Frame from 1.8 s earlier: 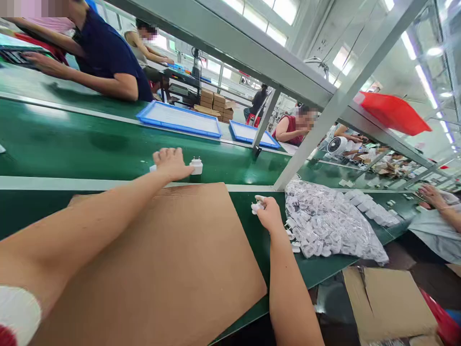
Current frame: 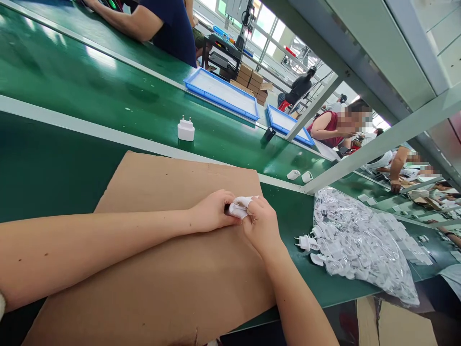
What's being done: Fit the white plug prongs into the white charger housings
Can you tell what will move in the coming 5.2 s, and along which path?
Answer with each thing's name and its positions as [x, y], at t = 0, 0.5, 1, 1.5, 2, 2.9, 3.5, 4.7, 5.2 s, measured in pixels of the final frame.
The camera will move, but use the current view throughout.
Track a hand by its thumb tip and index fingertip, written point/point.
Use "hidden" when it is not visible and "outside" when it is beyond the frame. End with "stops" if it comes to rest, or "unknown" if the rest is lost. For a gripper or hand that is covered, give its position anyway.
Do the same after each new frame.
white charger housing: [231, 210] [239, 217] [227, 144] [238, 141] [238, 141] [238, 141] [238, 141] [238, 141] hidden
white charger housing: [293, 175] [293, 175] [293, 175] [293, 175] [293, 175] [253, 202] [242, 211] [244, 206] [240, 156]
white two-prong plug cap: [236, 209] [247, 216] [228, 139] [239, 134] [239, 134] [239, 134] [239, 134] [239, 134] hidden
white two-prong plug cap: [305, 242] [305, 242] [302, 245] [284, 208] [249, 204] [266, 199] [249, 210] [245, 201] [242, 151]
white two-prong plug cap: hidden hidden hidden hidden [293, 214] [293, 214] [293, 214] [293, 214] [290, 206]
left hand: [244, 221]/[234, 218] [244, 223]/[241, 215] [226, 153]/[221, 143] [235, 141]/[210, 112] [235, 153]/[233, 137] [254, 207]/[251, 200] [248, 220]/[242, 215] [253, 214]/[249, 208] [254, 162]/[244, 152]
right hand: [247, 214]/[234, 210] [242, 215]/[242, 193] [306, 249]/[304, 233] [287, 219]/[284, 207] [253, 208]/[250, 199] [276, 199]/[272, 195] [255, 211]/[249, 204] [255, 208]/[262, 184] [285, 209]/[285, 200]

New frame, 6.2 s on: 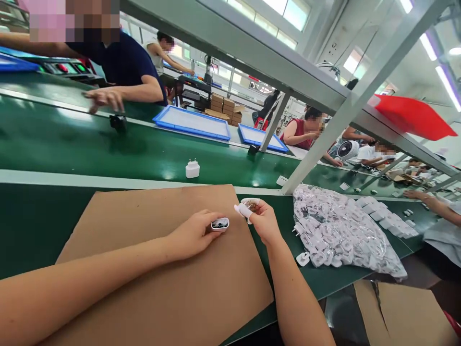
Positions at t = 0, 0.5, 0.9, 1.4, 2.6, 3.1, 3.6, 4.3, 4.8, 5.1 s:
white charger housing: [220, 225] [220, 227] [218, 227] [218, 227] [219, 227] [219, 225] [220, 224] [213, 222] [161, 201] [120, 185]
white two-prong plug cap: [240, 209] [214, 220] [214, 221] [213, 219] [222, 222] [220, 216] [220, 217] [211, 216] [151, 192] [107, 174]
white two-prong plug cap: hidden hidden hidden hidden hidden hidden hidden [266, 216] [221, 217] [217, 216]
left hand: [223, 232]/[227, 223] [223, 230]/[219, 229] [223, 232]/[220, 230] [223, 233]/[218, 232] [225, 231]/[220, 230] [224, 230]/[224, 227] [225, 230]/[224, 227] [222, 225]/[219, 222] unknown
right hand: [237, 210]/[241, 203] [225, 224]/[213, 220] [229, 227]/[215, 223] [230, 227]/[219, 225] [305, 212]/[312, 210] unknown

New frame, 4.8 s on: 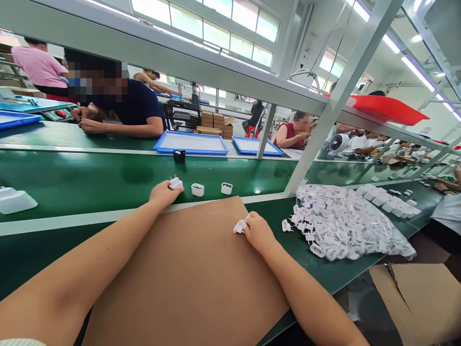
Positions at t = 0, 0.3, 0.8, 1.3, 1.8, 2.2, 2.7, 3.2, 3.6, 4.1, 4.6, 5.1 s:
white charger housing: [177, 221] [143, 213] [78, 198] [78, 198] [78, 198] [78, 198] [78, 198] [78, 198] [78, 198] [78, 198] hidden hidden
white charger housing: [197, 190] [197, 190] [212, 220] [200, 236] [197, 238] [203, 237] [199, 190] [187, 192] stops
white charger housing: [226, 188] [226, 188] [226, 188] [226, 188] [226, 188] [226, 188] [226, 188] [220, 212] [214, 237] [210, 238] [209, 240] [214, 239]
white two-prong plug cap: [175, 215] [140, 207] [71, 191] [71, 191] [71, 191] [71, 191] [71, 191] [71, 191] [71, 191] [71, 191] hidden hidden
white two-prong plug cap: [240, 227] [237, 226] [233, 223] [198, 233] [196, 234] [204, 234] [198, 186] [186, 186] stops
white two-prong plug cap: [286, 226] [286, 226] [286, 226] [286, 226] [286, 226] [286, 226] [273, 229] [258, 232] [241, 236] [242, 238] [237, 233] [230, 233]
right hand: [246, 225]/[245, 231] [237, 231]/[237, 224] [238, 228]/[243, 215] [232, 235]/[223, 231] [236, 235]/[218, 234] [236, 237]/[223, 233] [266, 227]/[262, 220] [280, 226]/[278, 219] [240, 237]/[238, 219] [244, 245]/[240, 228] [242, 239]/[238, 229] [235, 234]/[231, 226]

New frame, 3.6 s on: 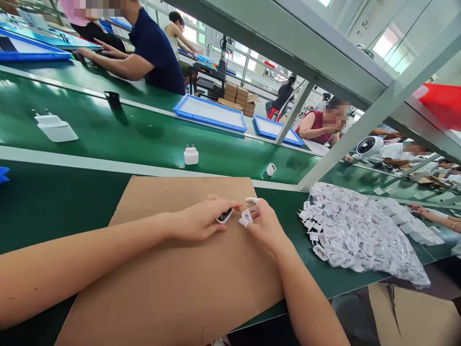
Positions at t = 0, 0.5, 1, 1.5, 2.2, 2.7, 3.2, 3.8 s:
white charger housing: [225, 215] [219, 215] [218, 217] [221, 215] [215, 217] [211, 218] [224, 225] [238, 232]
white two-prong plug cap: [246, 218] [246, 219] [240, 212] [231, 208] [219, 213] [217, 216] [232, 220] [239, 223]
left hand: [225, 222]/[239, 205] [225, 225]/[238, 216] [219, 228]/[240, 206] [232, 233]/[234, 222] [232, 232]/[231, 229] [234, 231]/[232, 229] [238, 231]/[232, 229] [229, 229]/[233, 220]
right hand: [245, 220]/[246, 200] [247, 228]/[247, 210] [247, 222]/[245, 211] [242, 216]/[239, 207] [236, 222]/[228, 217] [236, 224]/[228, 223] [238, 224]/[235, 222] [240, 226]/[234, 222]

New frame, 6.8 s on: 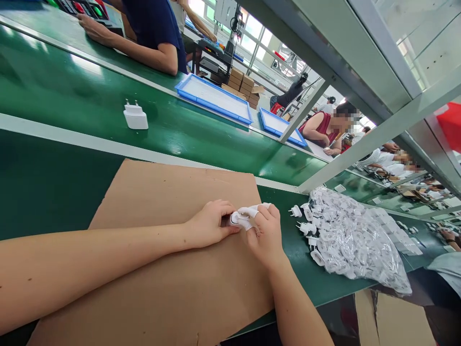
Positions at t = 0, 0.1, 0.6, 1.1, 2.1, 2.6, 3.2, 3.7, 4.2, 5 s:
white charger housing: [235, 220] [234, 221] [258, 227] [253, 219] [260, 218] [247, 250] [279, 213] [265, 216] [264, 219] [263, 224]
white two-prong plug cap: [241, 217] [239, 218] [268, 225] [270, 219] [276, 216] [253, 218] [288, 203] [287, 216] [288, 219] [285, 224]
left hand: [243, 229]/[236, 225] [243, 229]/[236, 224] [244, 229]/[236, 228] [244, 218]/[242, 217] [243, 216]/[252, 202] [247, 210]/[236, 205] [245, 209]/[245, 205] [238, 221]/[242, 212] [236, 222]/[243, 213] [238, 224]/[239, 223]
right hand: [251, 223]/[241, 217] [251, 224]/[240, 218] [252, 226]/[241, 222] [246, 215]/[248, 208] [247, 214]/[254, 202] [240, 223]/[241, 200] [252, 212]/[261, 199] [251, 219]/[251, 213] [250, 221]/[251, 213] [246, 224]/[249, 218]

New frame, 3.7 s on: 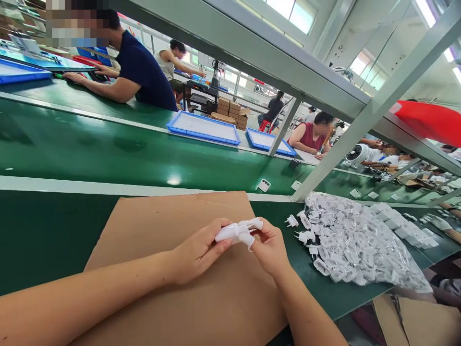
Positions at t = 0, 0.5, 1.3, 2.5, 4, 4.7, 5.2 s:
white charger housing: [226, 234] [225, 236] [223, 240] [180, 172] [79, 174] stops
white charger housing: [264, 185] [264, 185] [264, 185] [264, 185] [228, 238] [223, 235] [223, 237]
white two-prong plug cap: [240, 231] [241, 233] [237, 238] [180, 166] [73, 168] stops
white two-prong plug cap: [292, 221] [292, 221] [292, 221] [285, 221] [244, 229] [232, 231] [232, 232]
left hand: [228, 240]/[233, 231] [225, 242]/[233, 232] [226, 244]/[229, 243] [185, 172]/[176, 157] [234, 250]/[236, 228] [234, 244]/[232, 243] [234, 245]/[231, 243]
right hand: [239, 237]/[239, 231] [238, 239]/[239, 231] [235, 243]/[237, 236] [287, 227]/[283, 213] [243, 229]/[242, 225] [244, 237]/[234, 233] [245, 238]/[237, 238]

